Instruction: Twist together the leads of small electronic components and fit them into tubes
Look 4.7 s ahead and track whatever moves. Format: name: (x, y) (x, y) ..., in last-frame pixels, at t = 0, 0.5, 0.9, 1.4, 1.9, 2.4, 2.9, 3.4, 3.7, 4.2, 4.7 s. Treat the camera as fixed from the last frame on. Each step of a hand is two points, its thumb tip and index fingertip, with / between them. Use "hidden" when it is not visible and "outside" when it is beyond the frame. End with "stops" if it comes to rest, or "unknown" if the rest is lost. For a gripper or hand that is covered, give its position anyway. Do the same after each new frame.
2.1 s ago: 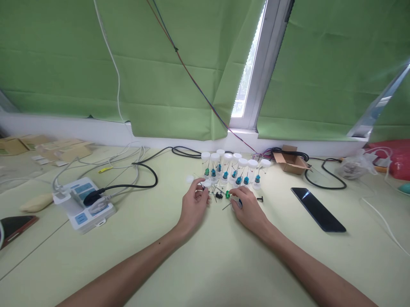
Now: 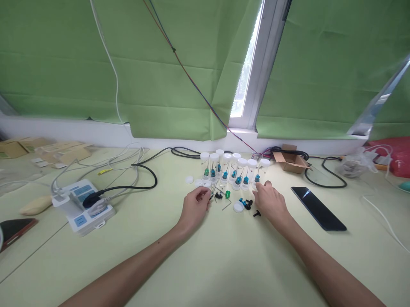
black T-shaped plastic piece: (257, 213) hidden hidden hidden hidden (230, 216) (231, 215) (226, 211) stops
small component with wire leads: (210, 192) (210, 192) (211, 192) (211, 192) (212, 194) (220, 197) (226, 205) hidden hidden hidden hidden
left hand: (213, 191)/(213, 196) (212, 191)/(212, 195) (213, 191)/(213, 196) (213, 191)/(213, 196) (213, 191)/(213, 196) (221, 198)/(222, 201) (230, 206)/(231, 209) (233, 215)/(232, 213) (233, 218)/(235, 213) (230, 218)/(236, 214) (229, 219)/(237, 217)
right hand: (256, 191)/(258, 191) (262, 205)/(254, 199) (261, 206)/(252, 200) (260, 205)/(251, 201) (259, 202)/(249, 196) (229, 201)/(226, 206) (230, 200)/(227, 204) (231, 200)/(227, 205) (232, 201)/(226, 206) stops

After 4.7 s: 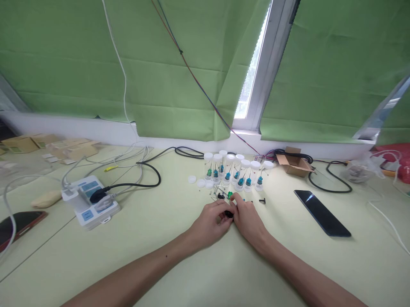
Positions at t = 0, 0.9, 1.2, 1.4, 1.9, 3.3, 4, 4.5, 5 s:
black T-shaped plastic piece: (229, 214) (227, 212) (224, 208) (221, 203) (224, 201) stops
left hand: (231, 219)/(238, 218) (229, 217)/(236, 217) (229, 213)/(230, 209) (229, 206)/(226, 204) (224, 202)/(220, 200) (222, 195)/(222, 195) (223, 197)/(223, 197) (224, 199)/(224, 198) (225, 203)/(222, 198)
right hand: (234, 204)/(229, 204) (233, 202)/(229, 202) (230, 201)/(228, 202) (228, 200)/(227, 202) (228, 206)/(224, 200) (226, 204)/(225, 201) (225, 202)/(225, 207) (226, 199)/(231, 214) (226, 198)/(231, 215)

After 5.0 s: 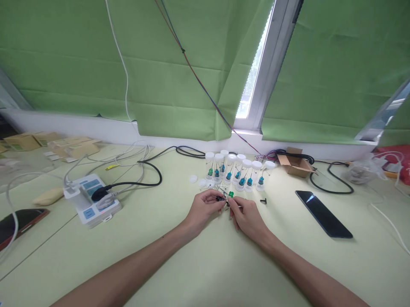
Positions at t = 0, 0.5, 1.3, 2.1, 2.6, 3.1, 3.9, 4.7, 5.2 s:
left hand: (226, 202)/(224, 198) (225, 200)/(222, 197) (226, 199)/(225, 197) (228, 203)/(225, 198) (225, 201)/(223, 198) (226, 200)/(223, 197) (222, 192)/(223, 195) stops
right hand: (228, 197)/(232, 215) (226, 203)/(226, 201) (226, 202)/(227, 208) (228, 198)/(229, 216) (227, 199)/(227, 212) (226, 204)/(226, 201) (226, 201)/(226, 207) (226, 204)/(226, 199) (227, 204)/(227, 198)

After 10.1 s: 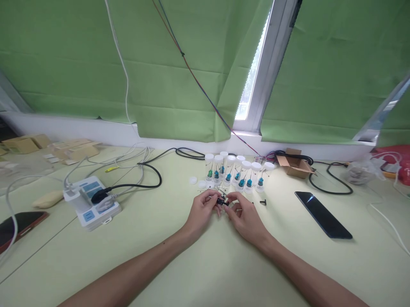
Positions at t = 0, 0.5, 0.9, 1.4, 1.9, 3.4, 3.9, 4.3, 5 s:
left hand: (220, 194)/(222, 197) (210, 186)/(223, 195) stops

